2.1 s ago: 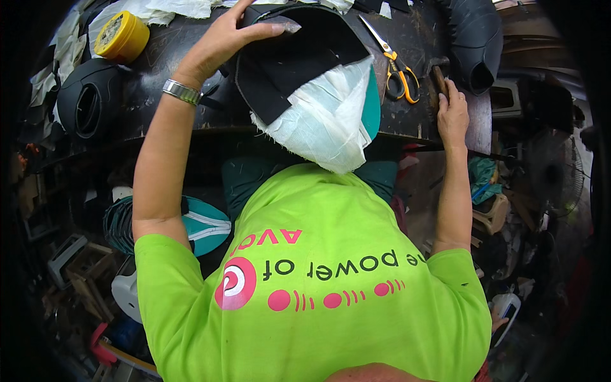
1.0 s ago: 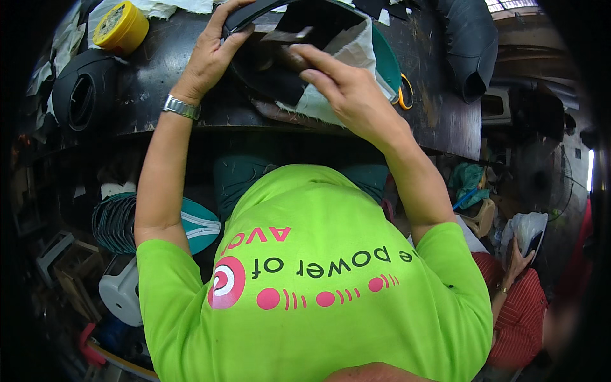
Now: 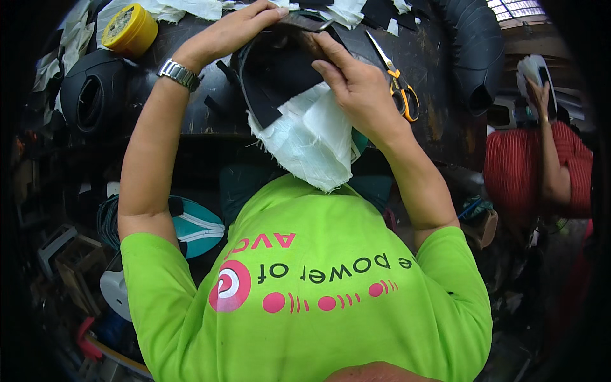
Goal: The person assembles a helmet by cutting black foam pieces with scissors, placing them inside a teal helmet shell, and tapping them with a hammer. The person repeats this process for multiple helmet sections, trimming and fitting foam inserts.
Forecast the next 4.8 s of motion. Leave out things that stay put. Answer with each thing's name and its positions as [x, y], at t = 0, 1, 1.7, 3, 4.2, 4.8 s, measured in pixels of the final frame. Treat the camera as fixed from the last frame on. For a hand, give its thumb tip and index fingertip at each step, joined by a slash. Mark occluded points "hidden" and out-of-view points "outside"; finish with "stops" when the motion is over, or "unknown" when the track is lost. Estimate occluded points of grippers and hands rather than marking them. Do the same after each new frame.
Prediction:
black helmet shell with white cloth lining: [298, 95] [293, 100] [294, 96] [31, 145] hidden hidden
wooden-handled claw hammer: [311, 43] [328, 81] [374, 100] [429, 99] [436, 119] [436, 119]
long nested stack of black helmet shells: [473, 48] [473, 48] [473, 48] [473, 48] [473, 48] [513, 43]
left hand: [274, 14]/[277, 8] [301, 12]/[287, 7] [316, 15]/[287, 2] unknown
right hand: [312, 70]/[309, 45] [332, 103]/[332, 76] [374, 115]/[376, 89] [422, 103]/[431, 85] [456, 113]/[468, 106] [478, 85]/[506, 86]

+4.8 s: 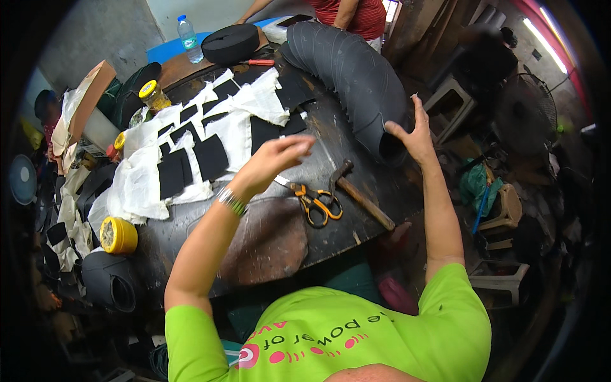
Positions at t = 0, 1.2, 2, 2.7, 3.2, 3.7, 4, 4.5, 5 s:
long nested stack of black helmet shells: [355, 76] [357, 84] [362, 87] [382, 115] [391, 140] stops
teal and black helmet shell with white stripes: hidden hidden hidden hidden hidden [472, 211] [317, 256] [246, 228] [248, 224]
left hand: [303, 146]/[309, 143] [319, 50]/[306, 68] [324, 48]/[324, 61] [346, 83]/[335, 101] [320, 218]/[323, 206] [307, 292]/[304, 264] [265, 266]/[255, 232] [229, 249]/[213, 232] [233, 258]/[235, 249]
right hand: [384, 126]/[411, 97] [393, 145]/[396, 97] [398, 147]/[399, 100] [422, 197]/[431, 144] [405, 221]/[418, 209] [503, 236]/[503, 207] [321, 172]/[309, 177] [267, 258]/[254, 236] [271, 251]/[262, 238]

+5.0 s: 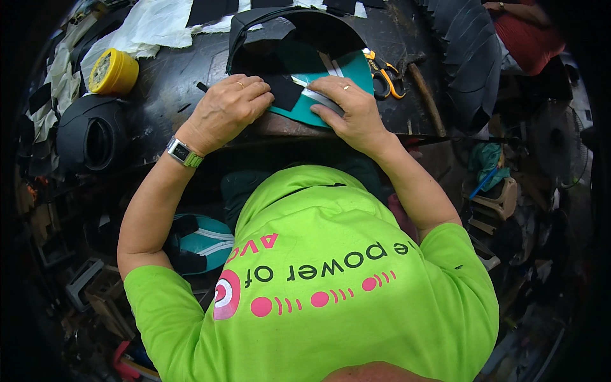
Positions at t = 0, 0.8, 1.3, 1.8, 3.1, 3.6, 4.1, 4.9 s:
orange and black scissors: [376, 65] [376, 65] [371, 53] [376, 49] [369, 58] [366, 50] [398, 101] [376, 149]
teal and black helmet shell with white stripes: [299, 67] [324, 67] [301, 70] [292, 64] [294, 71] [288, 77] stops
left hand: [261, 105]/[269, 93] [312, 63]/[319, 49] [286, 129]/[305, 110] [267, 100]/[278, 73] [309, 112]/[322, 76] [309, 114]/[315, 99] [309, 97]/[308, 90] [309, 113]/[311, 99]
right hand: [314, 107]/[312, 87] [393, 76]/[395, 65] [382, 69]/[375, 45] [387, 65]/[379, 42] [413, 83]/[414, 60] [365, 71]/[377, 69] [411, 129]/[387, 115] [415, 166]/[384, 178]

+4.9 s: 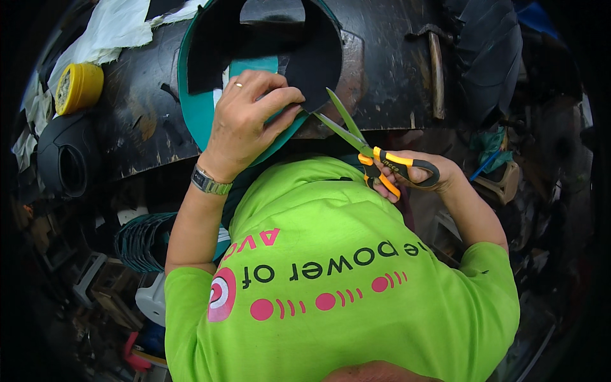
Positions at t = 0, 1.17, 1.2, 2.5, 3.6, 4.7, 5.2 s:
orange and black scissors: [371, 156] [364, 149] [364, 149] [354, 144] [353, 150] stops
teal and black helmet shell with white stripes: [260, 69] [259, 73] [259, 73] [262, 76] [269, 78] stops
left hand: [292, 107]/[294, 92] [285, 124]/[297, 115] [285, 124]/[297, 115] [292, 132]/[297, 121] [298, 136]/[300, 129] stops
right hand: [417, 173]/[381, 177] [387, 174]/[368, 176] [387, 173]/[368, 176] [380, 158]/[356, 172] [382, 157]/[353, 173] [384, 162]/[350, 168] [385, 161]/[360, 170]

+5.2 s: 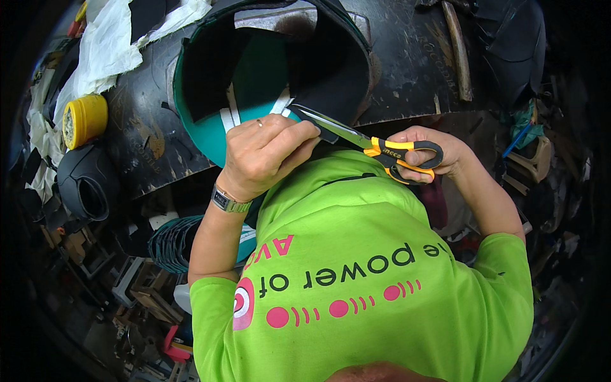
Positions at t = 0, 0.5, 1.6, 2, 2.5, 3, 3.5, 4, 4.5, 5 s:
orange and black scissors: [374, 147] [368, 148] [394, 108] [388, 107] [397, 100] [394, 83] [380, 83] [379, 79] [342, 133] [338, 128]
teal and black helmet shell with white stripes: [271, 78] [275, 77] [280, 86] [246, 65] [252, 68] [261, 71] [259, 74] [239, 80] [212, 73] [206, 70]
left hand: [311, 136]/[311, 130] [311, 148]/[309, 139] [172, 127]/[206, 106] [324, 142]/[300, 133] [289, 63]/[293, 51] [304, 50]/[300, 41] [315, 34]/[314, 28] [336, 161]/[357, 141] [223, 134]/[217, 121] [224, 119]/[221, 119]
right hand: [409, 154]/[384, 163] [400, 150]/[378, 169] [409, 137]/[404, 128] [394, 150]/[415, 144] [407, 142]/[430, 128] [406, 132]/[433, 93] [396, 119]/[422, 103] [388, 117]/[403, 110] [357, 154]/[363, 158] [354, 147]/[362, 147]

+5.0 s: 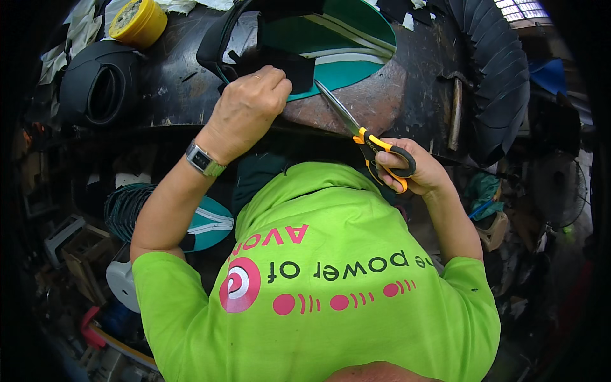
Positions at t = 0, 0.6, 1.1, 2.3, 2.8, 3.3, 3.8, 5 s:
orange and black scissors: [363, 138] [356, 145] [357, 134] [440, 66] [368, 30] [367, 28] [412, 113] [396, 110]
teal and black helmet shell with white stripes: [298, 46] [299, 57] [301, 63] [326, 73] [320, 86] stops
left hand: [278, 93]/[278, 90] [273, 96]/[279, 80] [271, 79]/[273, 69] [314, 24]/[329, 3] [331, 28]/[347, 22] [313, 50]/[336, 39] [336, 55]/[339, 44] [337, 46]/[349, 40]
right hand: [374, 154]/[373, 159] [371, 157]/[361, 163] [396, 135]/[374, 159] [422, 107]/[419, 82] [363, 64]/[373, 53] [361, 57]/[374, 48] [410, 142]/[426, 131] [410, 138]/[423, 132]

